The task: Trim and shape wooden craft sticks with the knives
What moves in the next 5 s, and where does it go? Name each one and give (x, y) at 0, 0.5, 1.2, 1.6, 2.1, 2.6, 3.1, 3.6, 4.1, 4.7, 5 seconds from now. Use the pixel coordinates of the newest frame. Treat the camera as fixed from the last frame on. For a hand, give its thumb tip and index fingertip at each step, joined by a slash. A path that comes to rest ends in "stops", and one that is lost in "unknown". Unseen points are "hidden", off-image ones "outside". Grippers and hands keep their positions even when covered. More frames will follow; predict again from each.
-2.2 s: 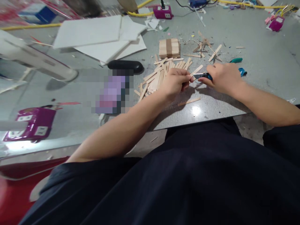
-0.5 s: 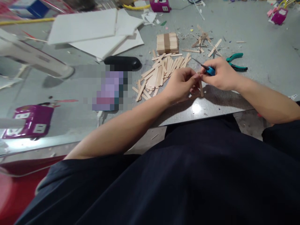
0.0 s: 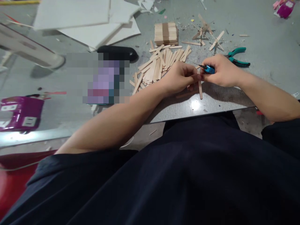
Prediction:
blue and black utility knife: (210, 69) (214, 80) (215, 82) (215, 83) (214, 85) (213, 87) (213, 87) (215, 77) (215, 76) (214, 72) (213, 72)
wooden craft stick: (200, 86) (198, 85) (197, 86) (197, 87) (197, 89) (192, 92) (191, 93) (192, 86) (197, 81) (196, 69) (194, 58)
left hand: (202, 80)/(196, 81) (204, 78)/(196, 77) (198, 78)/(193, 77) (198, 77)/(193, 78) (196, 81)/(192, 85) (195, 79)/(186, 83) (191, 86)/(188, 89) (199, 78)/(193, 74) (198, 76)/(201, 67) (195, 76)/(189, 81) (197, 70)/(192, 71)
right hand: (195, 79)/(202, 79) (202, 87)/(213, 85) (202, 84)/(213, 88) (201, 85)/(212, 89) (200, 86)/(212, 91) (200, 89)/(212, 92) (200, 90)/(213, 93) (200, 83)/(213, 87) (200, 82)/(214, 84) (199, 72)/(212, 81) (197, 71)/(209, 79)

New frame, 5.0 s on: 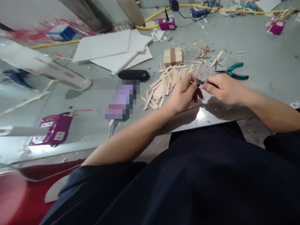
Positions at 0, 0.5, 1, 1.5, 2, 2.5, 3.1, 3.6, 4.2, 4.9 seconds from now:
blue and black utility knife: (214, 86) (213, 89) (212, 91) (212, 92) (211, 92) (212, 92) (212, 90) (212, 92) stops
wooden craft stick: (197, 75) (196, 76) (195, 79) (195, 80) (196, 81) (197, 80) (196, 81) (196, 83) (196, 84) (195, 81)
left hand: (200, 85)/(195, 86) (201, 90)/(199, 80) (200, 91)/(199, 79) (199, 92)/(198, 82) (198, 93)/(198, 83) (200, 92)/(199, 83) (206, 88)/(199, 81) unknown
right hand: (200, 86)/(212, 92) (198, 90)/(207, 97) (199, 91)/(207, 99) (199, 92)/(205, 100) (200, 93)/(205, 101) (198, 92)/(201, 100) (199, 91)/(206, 98) (198, 93)/(202, 100) (197, 91)/(203, 100) (199, 90)/(204, 95)

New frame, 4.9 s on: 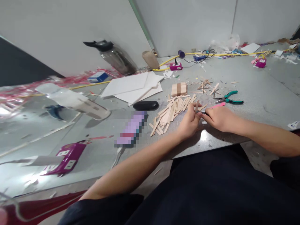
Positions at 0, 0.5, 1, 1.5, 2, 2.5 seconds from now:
right hand: (201, 115)/(206, 119) (202, 116)/(208, 115) stops

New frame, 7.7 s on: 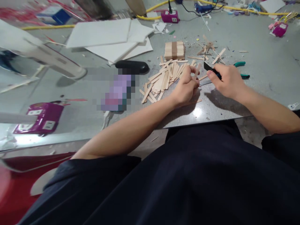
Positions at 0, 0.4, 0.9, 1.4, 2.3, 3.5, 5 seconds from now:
blue and black utility knife: (217, 74) (213, 81) (217, 87) (216, 87) (217, 88) (217, 88) (217, 85)
wooden craft stick: hidden (199, 74) (200, 88) (201, 87) (201, 87) (200, 87) (200, 80)
right hand: (205, 72)/(210, 79) (203, 84)/(206, 80) (204, 90)/(209, 91) (201, 90)/(208, 92) (199, 91)/(205, 93) (199, 91)/(207, 94) (201, 86)/(209, 89)

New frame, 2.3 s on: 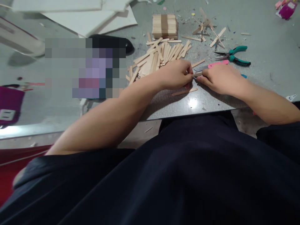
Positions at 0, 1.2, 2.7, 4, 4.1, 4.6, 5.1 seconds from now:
blue and black utility knife: (215, 76) (215, 77) (214, 73) (217, 65) (216, 67) (215, 69) (215, 72)
wooden craft stick: (197, 75) (196, 75) (196, 66) (198, 63) (197, 60) (197, 59) (197, 65)
left hand: (191, 80)/(191, 79) (188, 81)/(187, 79) (188, 74)/(190, 73) (194, 71)/(195, 76) (192, 69)/(195, 74) (192, 68)/(195, 73) (192, 74)/(191, 82)
right hand: (194, 78)/(201, 82) (195, 80)/(204, 83) (198, 73)/(206, 78) (200, 63)/(207, 65) (199, 63)/(206, 66) (199, 67)/(205, 70) (198, 69)/(205, 74)

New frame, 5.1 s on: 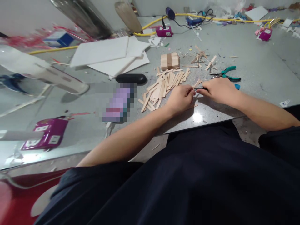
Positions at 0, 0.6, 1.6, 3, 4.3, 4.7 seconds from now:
blue and black utility knife: (212, 88) (210, 87) (210, 82) (216, 80) (217, 95) (217, 95)
wooden craft stick: (196, 85) (193, 79) (197, 85) (198, 83) (197, 91) (196, 91)
left hand: (192, 92)/(191, 99) (194, 86)/(193, 91) (196, 87)/(198, 92) (193, 85)/(195, 88) (195, 93)/(191, 98) (194, 92)/(193, 98)
right hand: (196, 88)/(204, 91) (195, 85)/(203, 87) (199, 82)/(201, 82) (201, 72)/(202, 83) (204, 92)/(206, 99) (203, 91)/(206, 98)

